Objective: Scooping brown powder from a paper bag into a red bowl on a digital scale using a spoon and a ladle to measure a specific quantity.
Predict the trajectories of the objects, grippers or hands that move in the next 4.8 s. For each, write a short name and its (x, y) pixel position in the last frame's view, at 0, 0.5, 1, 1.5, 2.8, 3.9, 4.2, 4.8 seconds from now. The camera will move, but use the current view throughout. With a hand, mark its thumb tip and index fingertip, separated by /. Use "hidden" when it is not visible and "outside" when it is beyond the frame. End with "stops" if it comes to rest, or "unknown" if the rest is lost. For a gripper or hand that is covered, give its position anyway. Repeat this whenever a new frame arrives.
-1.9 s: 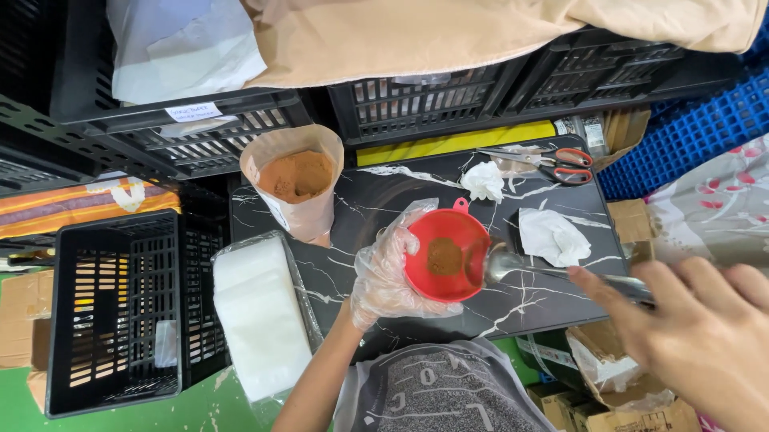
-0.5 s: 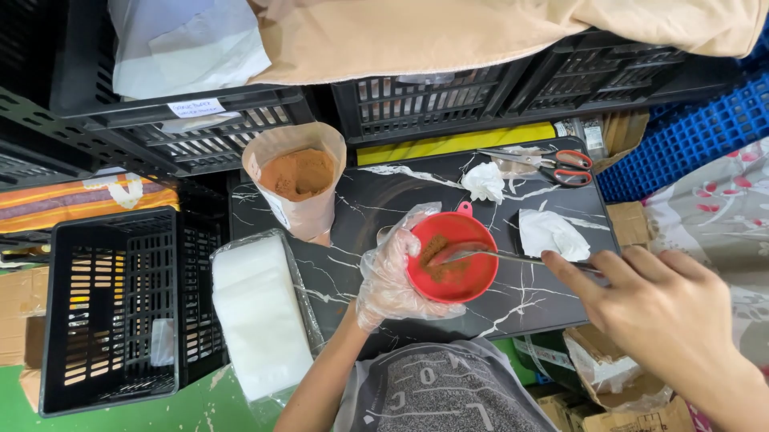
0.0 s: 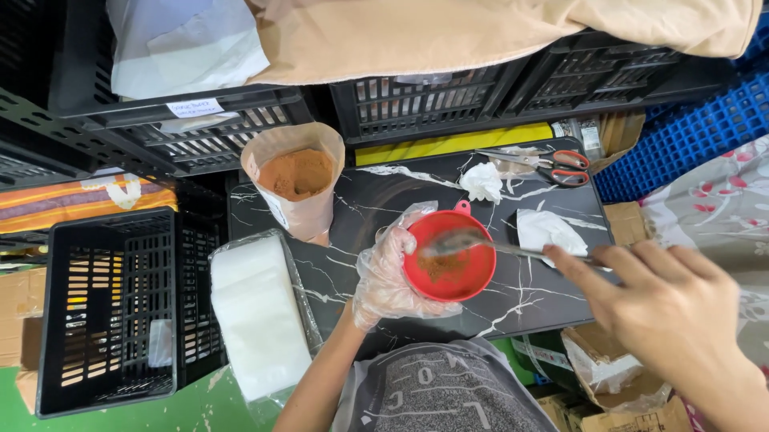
metal spoon: (514, 251) (527, 259) (517, 280) (507, 277) (542, 303) (529, 299) (586, 240) (487, 224)
left hand: (435, 280)/(440, 216) (396, 255)/(397, 211) (394, 255)/(387, 207) (395, 261)/(382, 210) (451, 306)/(423, 219) (458, 307)/(419, 274) (455, 303)/(413, 272) (443, 295)/(411, 266)
right hand: (596, 255)/(555, 259) (567, 274)/(570, 257) (573, 341)/(581, 355) (550, 340)/(571, 358) (628, 360)/(586, 337) (586, 340)/(581, 347) (700, 280)/(717, 265) (544, 235)/(542, 227)

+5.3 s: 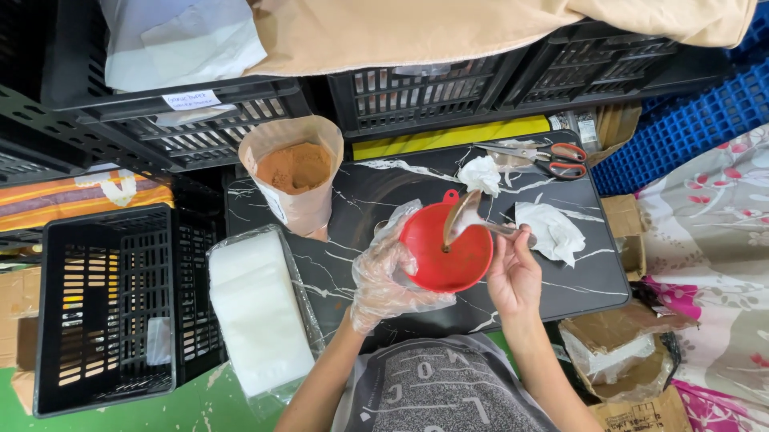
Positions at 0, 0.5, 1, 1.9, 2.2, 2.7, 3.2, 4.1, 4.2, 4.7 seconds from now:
metal spoon: (483, 223) (478, 230) (523, 200) (436, 136) (408, 123) (411, 152) (420, 163) (446, 138) (447, 137) (393, 126)
red plastic funnel: (446, 247) (444, 247) (443, 241) (448, 238) (444, 227) (445, 231) (451, 240) (442, 227) stops
left hand: (441, 294)/(410, 269) (443, 295)/(409, 275) (448, 292)/(409, 264) (452, 300)/(424, 240) (454, 301)/(417, 219) (446, 267)/(417, 206) (447, 264)/(427, 208) (405, 241)/(391, 191) (397, 234)/(381, 190) (344, 241)/(267, 210)
right hand: (529, 234)/(527, 225) (533, 232)/(531, 222) (564, 223)/(562, 218) (512, 113)/(534, 111) (481, 93)/(500, 92) (487, 125)/(500, 124) (494, 145)/(508, 145) (525, 130)/(536, 131) (526, 125)/(537, 127) (447, 83)/(455, 76)

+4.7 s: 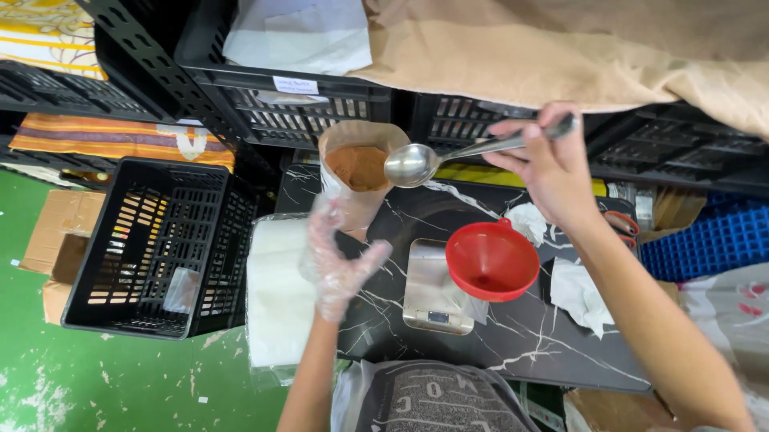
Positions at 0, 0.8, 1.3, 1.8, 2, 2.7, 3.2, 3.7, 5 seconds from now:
metal spoon: (469, 151) (358, 134) (401, 139) (462, 139) (540, 162) (579, 238) (587, 260) (572, 300) (584, 234)
left hand: (391, 244)/(330, 197) (369, 212)/(312, 162) (369, 214)/(310, 161) (358, 237)/(286, 185) (386, 259)/(342, 217) (466, 292)/(456, 274) (480, 301)/(460, 282) (473, 307)/(456, 295) (480, 312)/(460, 296)
right hand: (533, 125)/(543, 120) (379, 114)/(382, 110) (449, 111)/(459, 106) (535, 117)/(551, 113) (628, 142)/(651, 136) (663, 219)/(679, 214) (662, 272)/(678, 279) (624, 357)/(628, 369) (656, 203)/(676, 195)

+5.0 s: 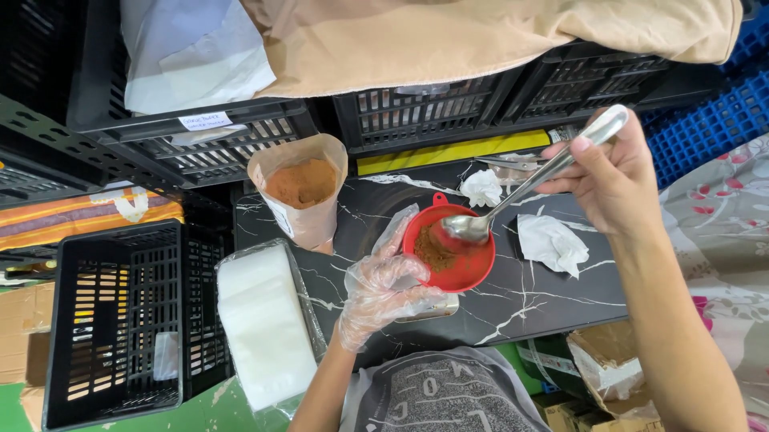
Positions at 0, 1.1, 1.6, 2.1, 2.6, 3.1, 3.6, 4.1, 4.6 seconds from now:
metal spoon: (523, 190) (523, 192) (552, 186) (516, 214) (531, 195) (513, 227) (530, 255) (558, 318) (536, 287)
left hand: (445, 293)/(422, 283) (444, 293)/(421, 282) (453, 304)/(423, 284) (452, 300)/(425, 281) (454, 297)/(424, 282) (446, 300)/(431, 281) (454, 302)/(423, 290) (454, 301)/(424, 287) (460, 308)/(427, 291)
right hand: (576, 143)/(591, 130) (574, 149)/(594, 134) (607, 151)/(637, 133) (574, 164)/(593, 148) (596, 152)/(621, 143) (569, 221)/(595, 204) (595, 272)/(626, 280) (614, 349)/(659, 362) (584, 317)/(623, 329)

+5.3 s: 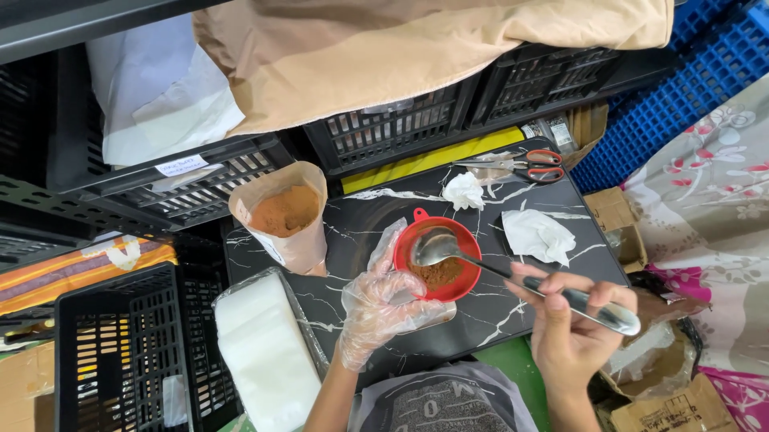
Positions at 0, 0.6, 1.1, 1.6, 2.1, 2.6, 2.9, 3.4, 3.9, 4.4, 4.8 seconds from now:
metal spoon: (505, 275) (545, 304) (511, 269) (514, 260) (500, 236) (472, 237) (475, 228) (550, 230) (520, 230) (546, 225) (508, 225)
left hand: (453, 309)/(419, 298) (451, 304)/(418, 297) (455, 301)/(418, 294) (446, 304)/(416, 293) (432, 302)/(416, 288) (437, 300)/(417, 287) (427, 300)/(412, 287) (440, 295)/(410, 293) (440, 294)/(415, 288) (446, 294)/(419, 292) (448, 296)/(425, 288)
right hand: (557, 292)/(592, 300) (586, 321)/(628, 326) (551, 281)/(585, 288) (564, 262)/(593, 264) (526, 234)/(522, 232) (500, 231)/(495, 230) (502, 227)/(497, 228) (609, 232)/(635, 215) (543, 229)/(557, 223) (567, 227)/(598, 207) (533, 222)/(563, 207)

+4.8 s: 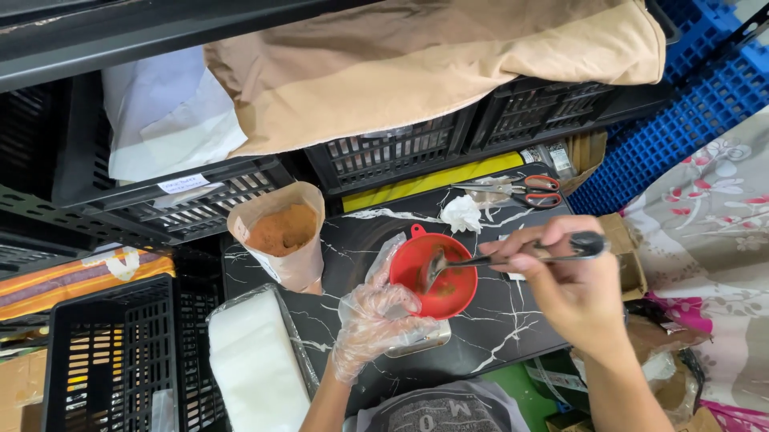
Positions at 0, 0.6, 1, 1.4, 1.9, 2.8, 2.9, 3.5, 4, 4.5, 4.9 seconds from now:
metal spoon: (495, 258) (495, 249) (458, 266) (473, 255) (471, 254) (291, 208) (273, 232) (280, 213) (302, 192) (327, 187) (349, 171)
red plastic funnel: (433, 276) (429, 277) (424, 280) (420, 280) (416, 277) (418, 274) (414, 276) (413, 270) (423, 267) (419, 269) (417, 271)
left hand: (437, 324)/(414, 316) (433, 324)/(408, 313) (430, 328)/(413, 313) (425, 329)/(408, 313) (422, 326)/(404, 311) (425, 325)/(404, 315) (422, 322)/(404, 315) (419, 319)/(405, 306) (428, 315)/(413, 307) stops
right hand: (521, 255)/(549, 243) (536, 241)/(533, 243) (506, 251)/(497, 255) (505, 248)/(497, 253) (505, 245)/(495, 249) (306, 200)/(291, 193) (291, 224)/(260, 218) (280, 192)/(277, 182) (313, 166)/(315, 155) (358, 150)/(369, 143) (398, 133)/(410, 126)

